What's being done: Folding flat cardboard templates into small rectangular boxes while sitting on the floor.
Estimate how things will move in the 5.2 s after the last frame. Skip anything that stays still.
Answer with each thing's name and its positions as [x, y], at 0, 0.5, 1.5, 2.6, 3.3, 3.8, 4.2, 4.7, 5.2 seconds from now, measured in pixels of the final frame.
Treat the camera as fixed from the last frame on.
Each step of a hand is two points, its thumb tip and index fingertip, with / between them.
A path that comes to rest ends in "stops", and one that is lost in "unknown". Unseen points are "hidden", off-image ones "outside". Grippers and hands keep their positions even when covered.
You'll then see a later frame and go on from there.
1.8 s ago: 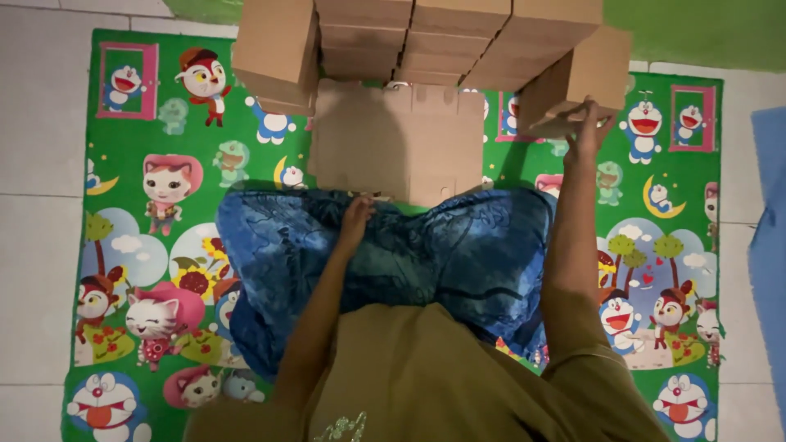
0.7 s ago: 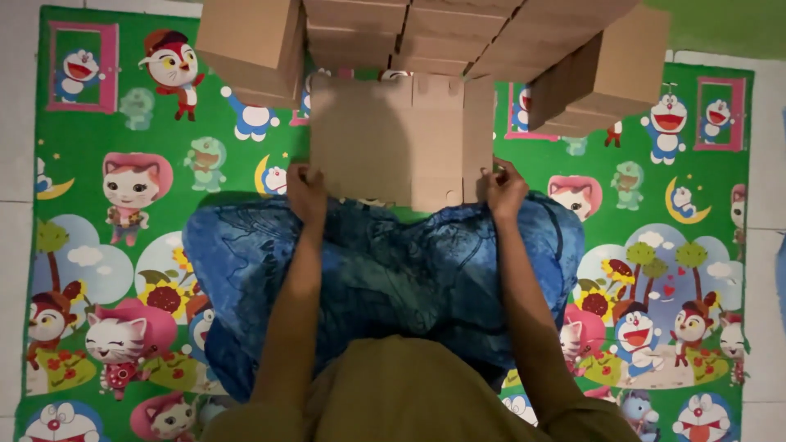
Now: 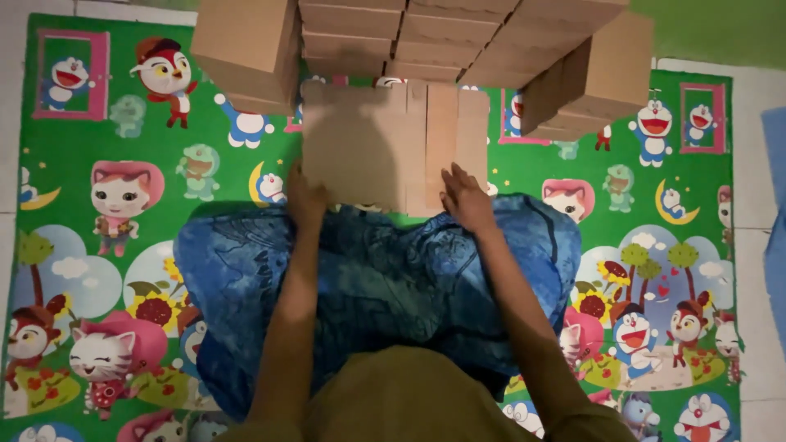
left hand: [323, 184]/[300, 160] [432, 235]/[444, 203] [422, 222]/[433, 199] [421, 221]/[443, 198] [420, 229]/[439, 201] [421, 229]/[429, 209] stops
right hand: [442, 190]/[443, 169] [438, 141]/[437, 111] [430, 179]/[435, 156] [440, 188]/[483, 172] [473, 185]/[481, 170] [443, 201]/[454, 166] stops

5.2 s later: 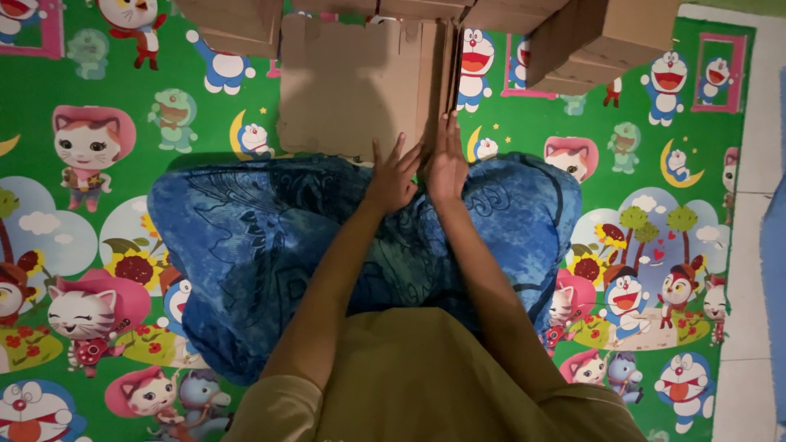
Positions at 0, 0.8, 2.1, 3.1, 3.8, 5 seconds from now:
flat brown cardboard box template: [370, 87] [370, 87] [371, 87] [373, 85] [376, 83] [389, 97]
left hand: [412, 179]/[421, 157] [411, 182]/[422, 153] [410, 180]/[423, 155] [416, 180]/[429, 151] [419, 159]/[424, 146] [422, 178]/[429, 169]
right hand: [436, 151]/[444, 113] [439, 153]/[444, 112] [439, 155]/[440, 110] [432, 116]/[428, 83] [437, 48]/[437, 20] [440, 141]/[449, 123]

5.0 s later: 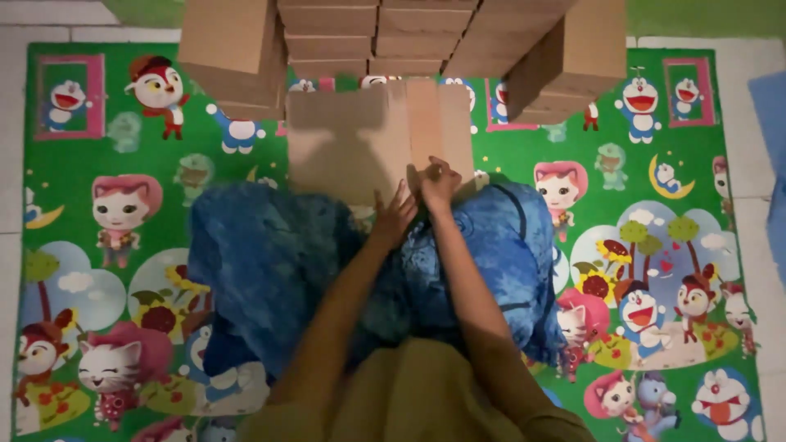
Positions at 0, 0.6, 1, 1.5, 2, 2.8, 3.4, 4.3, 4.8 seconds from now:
left hand: [412, 212]/[418, 203] [389, 244]/[403, 221] [348, 216]/[342, 194] [375, 226]/[376, 201] [378, 218]/[380, 193] [394, 217]/[389, 178] [373, 191]/[369, 166] [304, 170]/[278, 146] [310, 188]/[280, 147]
right hand: [424, 176]/[430, 159] [437, 181]/[438, 167] [429, 170]/[437, 158] [432, 168]/[439, 160] [430, 169]/[436, 161] [420, 173]/[427, 160] [413, 184]/[421, 176] [427, 174]/[430, 174] [424, 168]/[429, 174]

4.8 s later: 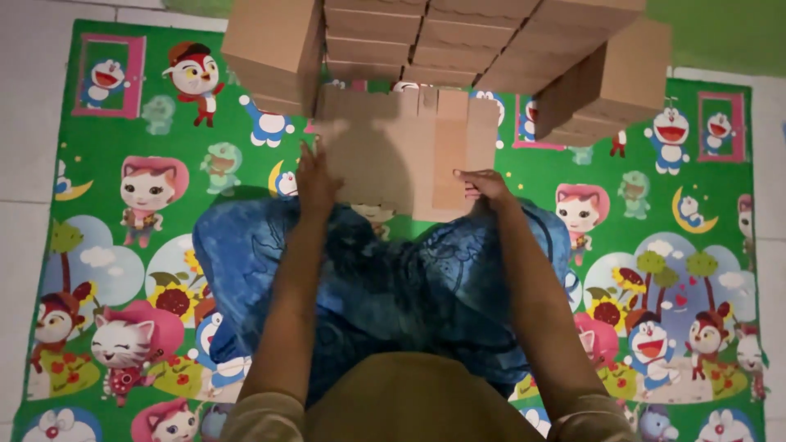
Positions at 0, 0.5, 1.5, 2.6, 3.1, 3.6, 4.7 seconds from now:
left hand: [344, 183]/[321, 140] [379, 190]/[379, 156] [384, 210]/[397, 189] [378, 196]/[385, 171] [379, 196]/[388, 176] [376, 209]/[389, 185] [340, 169]/[330, 157]
right hand: [458, 173]/[462, 180] [458, 165]/[458, 169] [448, 194]/[462, 168] [466, 182]/[471, 169] [456, 182]/[460, 166] [454, 189]/[457, 174] [475, 193]/[481, 175]

